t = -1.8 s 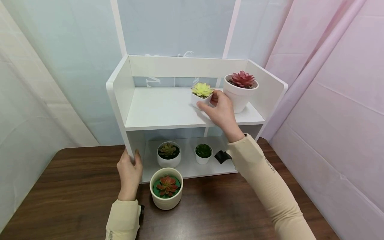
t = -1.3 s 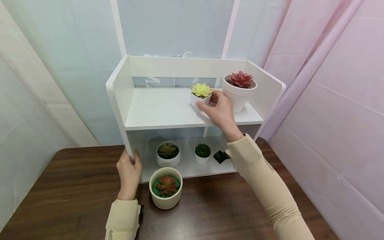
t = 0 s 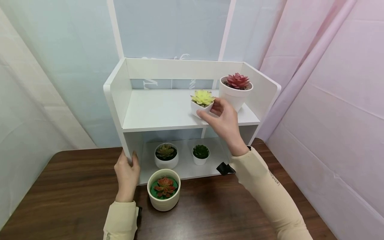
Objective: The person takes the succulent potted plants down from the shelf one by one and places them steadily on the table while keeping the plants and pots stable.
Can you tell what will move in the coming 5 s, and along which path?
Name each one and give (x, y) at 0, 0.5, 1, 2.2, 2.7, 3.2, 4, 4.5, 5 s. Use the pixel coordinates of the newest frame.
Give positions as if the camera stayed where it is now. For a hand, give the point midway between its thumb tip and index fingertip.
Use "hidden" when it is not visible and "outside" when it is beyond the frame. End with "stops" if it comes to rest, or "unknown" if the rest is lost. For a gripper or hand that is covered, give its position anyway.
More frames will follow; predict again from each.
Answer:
yellow-green succulent in small white pot: (202, 103) (202, 108) (200, 116) (201, 134) (199, 141) (199, 148) (196, 164) (198, 171) (198, 176)
right hand: (207, 105) (207, 111) (205, 119) (205, 137) (203, 146) (202, 152) (201, 168) (202, 176) (202, 181)

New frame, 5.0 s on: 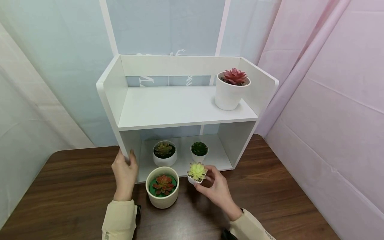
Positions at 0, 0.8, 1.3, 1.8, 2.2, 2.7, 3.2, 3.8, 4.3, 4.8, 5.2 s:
yellow-green succulent in small white pot: (197, 174) (195, 179) (195, 181) (194, 182) (194, 183) (194, 184) stops
right hand: (201, 178) (200, 184) (199, 186) (199, 187) (199, 188) (199, 190) (199, 190) (199, 191) (200, 191) (203, 187) (206, 181)

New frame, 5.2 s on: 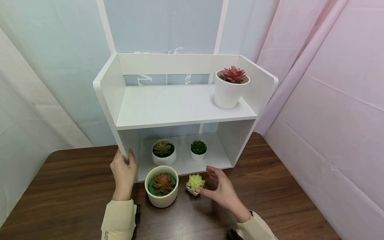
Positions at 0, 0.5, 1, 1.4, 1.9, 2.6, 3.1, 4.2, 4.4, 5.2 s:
right hand: (205, 180) (212, 168) (219, 156) (221, 152) (223, 147) (227, 140) (229, 135) (234, 124) (234, 123) (235, 114)

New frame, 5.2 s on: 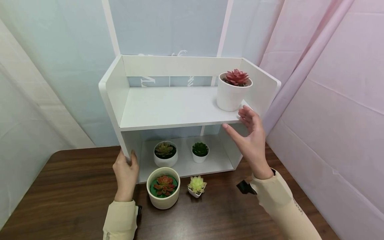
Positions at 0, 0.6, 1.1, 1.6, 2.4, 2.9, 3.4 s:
right hand: (238, 116) (238, 109) (239, 106) (238, 101) (237, 95) (237, 94) (237, 90)

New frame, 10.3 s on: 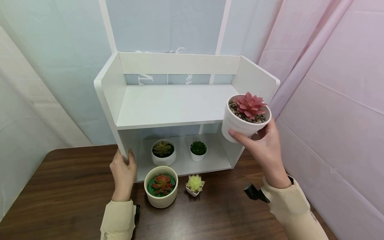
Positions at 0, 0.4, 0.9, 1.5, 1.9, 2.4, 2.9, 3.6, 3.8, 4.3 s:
red succulent in large white pot: (245, 119) (247, 124) (246, 131) (244, 137) (243, 141) (243, 145) (242, 149) (241, 155) (240, 157) (238, 161)
right hand: (246, 118) (247, 123) (248, 131) (246, 137) (245, 142) (245, 146) (245, 151) (244, 158) (243, 159) (241, 164)

